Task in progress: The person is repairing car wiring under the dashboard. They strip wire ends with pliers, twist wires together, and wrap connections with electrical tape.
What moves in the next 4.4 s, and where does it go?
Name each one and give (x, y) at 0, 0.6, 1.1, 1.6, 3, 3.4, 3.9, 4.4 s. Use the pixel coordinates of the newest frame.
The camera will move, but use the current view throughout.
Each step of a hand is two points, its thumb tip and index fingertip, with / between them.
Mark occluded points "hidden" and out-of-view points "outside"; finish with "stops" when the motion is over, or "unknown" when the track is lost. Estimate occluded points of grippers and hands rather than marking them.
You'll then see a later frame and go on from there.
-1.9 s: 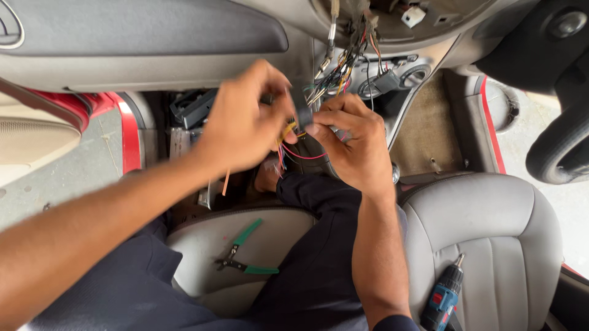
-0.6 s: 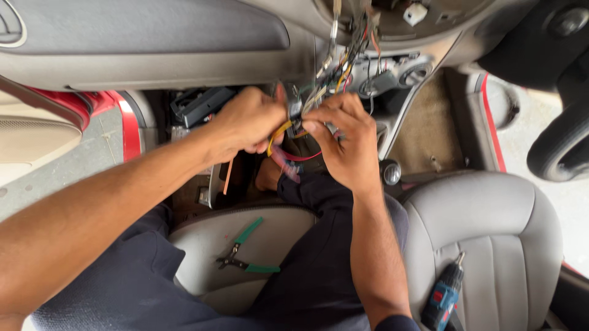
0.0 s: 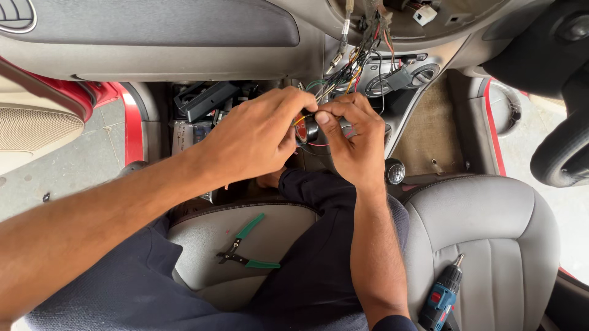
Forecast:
black electrical tape roll: (306, 129) (289, 94) (291, 123) (347, 157) (321, 244) (385, 208) (351, 137) (349, 143)
multicolored wiring harness: (322, 96) (321, 95) (324, 92) (320, 104) (336, 106) (325, 116) (310, 123) (302, 112)
left hand: (298, 135)/(309, 105) (284, 96)/(273, 83) (299, 133)/(303, 100) (305, 122)/(306, 112) (327, 122)/(318, 111) (316, 131)/(310, 122) (281, 180)/(291, 151) (274, 139)/(280, 130)
right hand: (317, 115)/(320, 109) (309, 117)/(311, 110) (310, 118)/(310, 107) (321, 129)/(353, 137) (328, 216)/(312, 223) (361, 187)/(376, 183) (328, 125)/(342, 118) (324, 129)/(339, 124)

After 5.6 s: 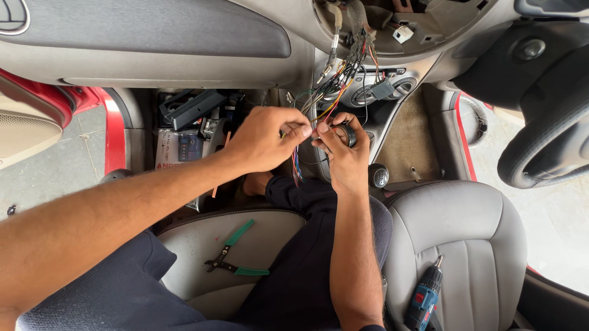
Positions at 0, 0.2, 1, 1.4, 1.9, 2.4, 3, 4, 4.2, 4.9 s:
black electrical tape roll: (344, 135) (348, 137) (329, 136) (322, 139) (310, 133) (314, 125) (305, 139) (310, 129) (311, 121) (322, 136)
multicolored wiring harness: (318, 110) (319, 110) (317, 101) (311, 99) (312, 101) (315, 98) (313, 100) (313, 97) (310, 96) (314, 99)
left hand: (308, 132)/(306, 128) (313, 139)/(317, 136) (308, 129)/(303, 131) (290, 121)/(288, 121) (295, 124)/(290, 127) (297, 123)/(300, 110) (293, 115)/(294, 111) (292, 110)/(294, 108) (291, 110)/(294, 93) (304, 122)/(312, 115)
right hand: (325, 125)/(334, 123) (326, 128)/(336, 125) (310, 128)/(318, 122) (313, 144)/(315, 115) (320, 136)/(312, 134) (303, 140)/(305, 125) (310, 159)/(311, 143) (316, 140)/(313, 129) (318, 135)/(315, 125) (339, 163)/(329, 129)

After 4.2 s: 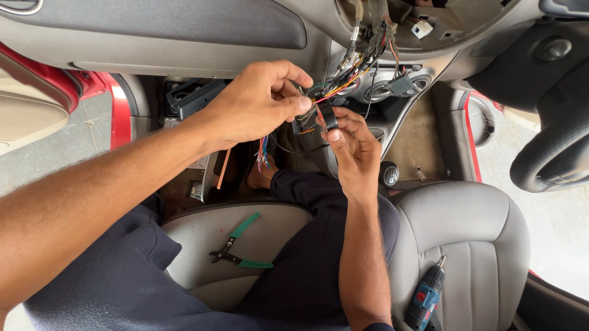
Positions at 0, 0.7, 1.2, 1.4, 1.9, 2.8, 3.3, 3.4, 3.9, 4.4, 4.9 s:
black electrical tape roll: (326, 116) (338, 131) (339, 94) (333, 78) (333, 73) (333, 74) (328, 72) (328, 72) (319, 83) (316, 99) (318, 89)
multicolored wiring harness: (327, 90) (332, 93) (326, 110) (323, 102) (322, 98) (323, 97) (318, 95) (316, 94) (316, 100) (325, 94) (338, 90)
left hand: (307, 104)/(310, 87) (319, 117)/(328, 110) (322, 118)/(318, 113) (315, 107)/(305, 108) (317, 99)/(307, 97) (313, 94)/(309, 98) (313, 98)/(314, 89) (308, 98)/(312, 91) (300, 101)/(299, 68) (293, 101)/(299, 94) (317, 126)/(317, 123)
right hand: (332, 131)/(329, 120) (355, 160)/(345, 125) (331, 116)/(338, 97) (322, 109)/(334, 93) (318, 117)/(324, 103) (314, 101)/(337, 97) (319, 96)/(327, 84) (321, 95)/(328, 85) (324, 94)/(327, 88) (333, 98)/(338, 95) (328, 113)/(324, 109)

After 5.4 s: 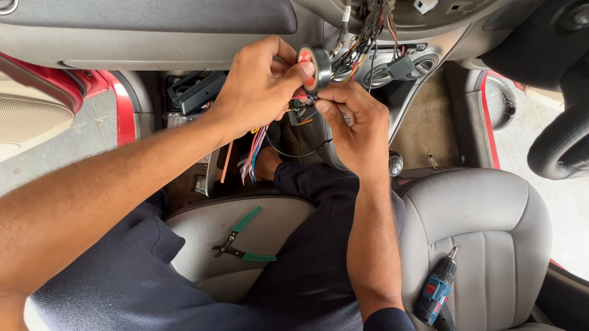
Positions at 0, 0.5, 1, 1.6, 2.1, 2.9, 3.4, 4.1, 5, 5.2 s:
black electrical tape roll: (314, 68) (308, 74) (303, 98) (307, 86) (306, 94) (297, 84) (312, 101) (333, 124) (316, 107) (319, 117)
multicolored wiring harness: (320, 90) (317, 90) (322, 82) (332, 79) (330, 76) (328, 81) (325, 80) (327, 86) (336, 82) (337, 83)
left hand: (306, 68)/(298, 68) (300, 78)/(287, 76) (285, 99)/(302, 76) (307, 74)/(296, 69) (289, 96)/(310, 72) (306, 84)/(291, 103) (311, 103)/(313, 82) (310, 83)/(306, 78) (312, 74)/(307, 74) (319, 98)/(318, 91)
right hand: (317, 103)/(323, 94) (314, 97)/(321, 89) (317, 92)/(322, 90) (316, 95)/(318, 91) (324, 89)/(330, 87) (317, 93)/(320, 90) (313, 92)/(316, 87) (307, 112)/(335, 104) (306, 125)/(313, 116) (307, 127)/(313, 117)

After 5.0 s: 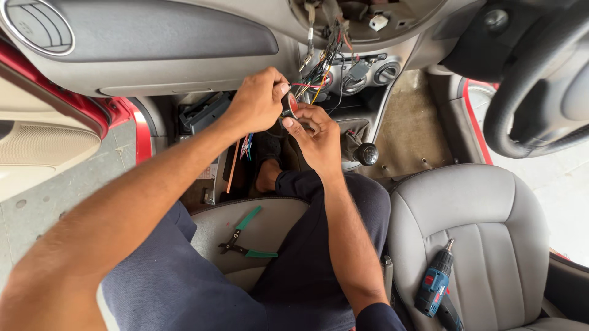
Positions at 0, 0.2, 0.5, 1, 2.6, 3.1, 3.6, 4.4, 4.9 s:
black electrical tape roll: (294, 107) (297, 115) (296, 109) (292, 122) hidden hidden hidden hidden hidden
multicolored wiring harness: (308, 86) (307, 86) (307, 86) (312, 88) hidden hidden (347, 98) (358, 105) (366, 103)
left hand: (288, 82)/(285, 83) (294, 99)/(294, 94) (289, 94)/(288, 94) (296, 100)/(291, 95) (310, 135)/(317, 127) unknown
right hand: (287, 122)/(292, 115) (288, 123)/(293, 116) (292, 124)/(295, 116) (304, 95)/(284, 111) (273, 135)/(282, 115) unknown

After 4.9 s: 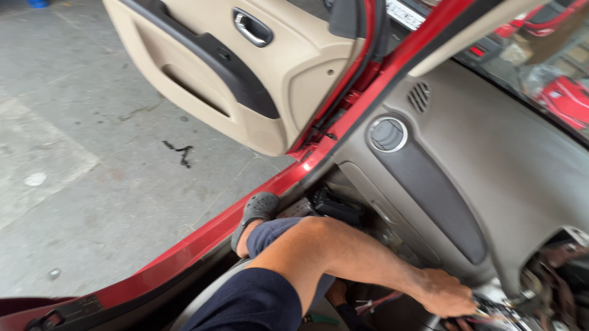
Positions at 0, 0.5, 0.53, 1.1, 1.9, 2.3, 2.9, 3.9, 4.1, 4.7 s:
black electrical tape roll: hidden hidden hidden outside (453, 328) (457, 326) (465, 323) (418, 301) (444, 310) (406, 292)
multicolored wiring harness: (488, 308) (486, 309) (486, 308) (474, 300) (477, 298) (482, 299) (475, 277) (455, 267) (448, 266) (453, 274)
left hand: (456, 315)/(456, 310) (450, 318)/(456, 312) (450, 318)/(454, 312) (442, 311)/(443, 304) (440, 310)/(444, 301) (436, 303)/(446, 300) (444, 282)/(448, 279) (423, 262)/(435, 253) (413, 259)/(432, 242) (410, 268)/(420, 268)
right hand: (441, 287)/(456, 294) (449, 293)/(463, 300) (450, 293)/(464, 301) (459, 302)/(471, 311) (459, 305)/(468, 315) (459, 308)/(466, 315) (488, 330)/(493, 326) (403, 288)/(411, 287) (431, 289)/(435, 292) (394, 279)/(405, 282)

